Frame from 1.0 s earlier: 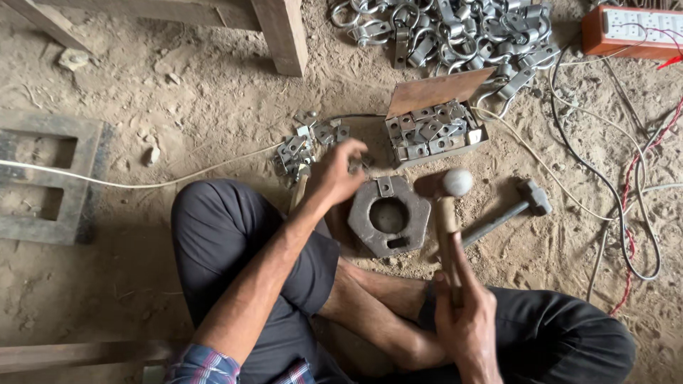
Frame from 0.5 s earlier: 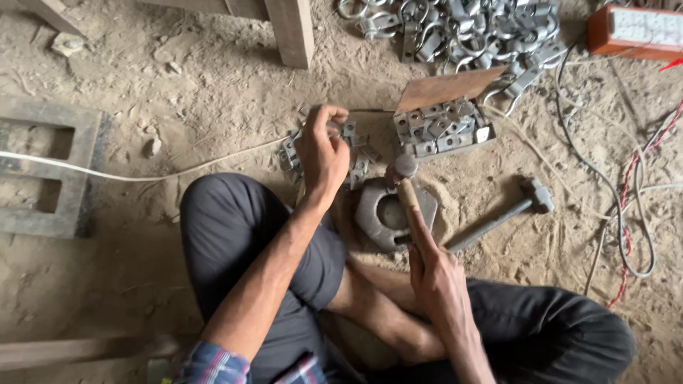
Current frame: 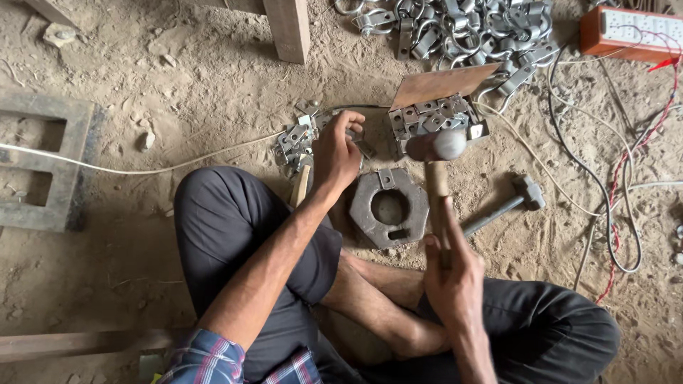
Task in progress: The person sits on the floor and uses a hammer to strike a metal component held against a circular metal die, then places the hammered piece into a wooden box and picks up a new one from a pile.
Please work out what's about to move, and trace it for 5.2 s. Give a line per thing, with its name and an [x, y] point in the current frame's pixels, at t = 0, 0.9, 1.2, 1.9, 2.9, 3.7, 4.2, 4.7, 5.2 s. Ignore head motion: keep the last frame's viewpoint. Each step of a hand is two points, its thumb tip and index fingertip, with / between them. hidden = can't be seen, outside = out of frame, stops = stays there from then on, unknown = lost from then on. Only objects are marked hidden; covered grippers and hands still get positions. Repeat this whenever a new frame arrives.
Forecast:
wooden-handled hammer: [437, 179] [428, 212] [436, 217] [444, 219] [436, 217] [429, 223] [422, 226] [420, 221] [417, 220]
small metal plate with hole: [386, 179] [391, 178] [402, 144] hidden hidden hidden hidden hidden hidden
small metal plate with hole: hidden hidden hidden hidden hidden hidden hidden [333, 120] [375, 179]
left hand: [345, 144]/[359, 121] [390, 192]/[390, 166] [395, 158]/[401, 134] [443, 119]/[468, 113] [454, 138]/[475, 118] [344, 75]/[355, 68] [286, 123]/[286, 130] [326, 117]/[330, 118] [378, 175]/[377, 168]
right hand: [429, 240]/[449, 203] [422, 263]/[439, 227] [429, 269]/[446, 231] [435, 270]/[451, 230] [428, 269]/[445, 226] [419, 271]/[437, 233] [414, 276]/[431, 236] [413, 273]/[431, 231] [410, 272]/[428, 231]

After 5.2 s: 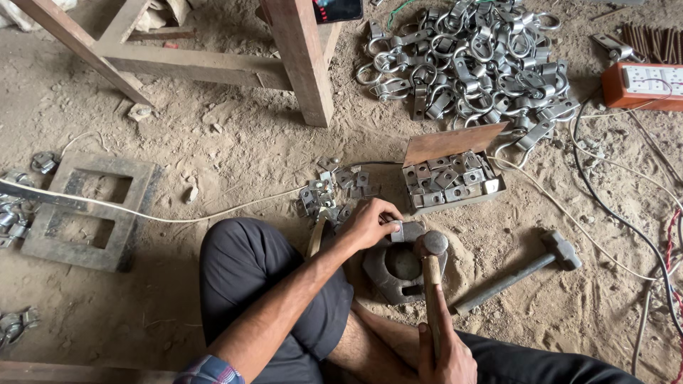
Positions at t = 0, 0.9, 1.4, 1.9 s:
left hand: [399, 227]/[398, 220] [396, 244]/[399, 219] [395, 245]/[399, 217] [395, 250]/[391, 220]

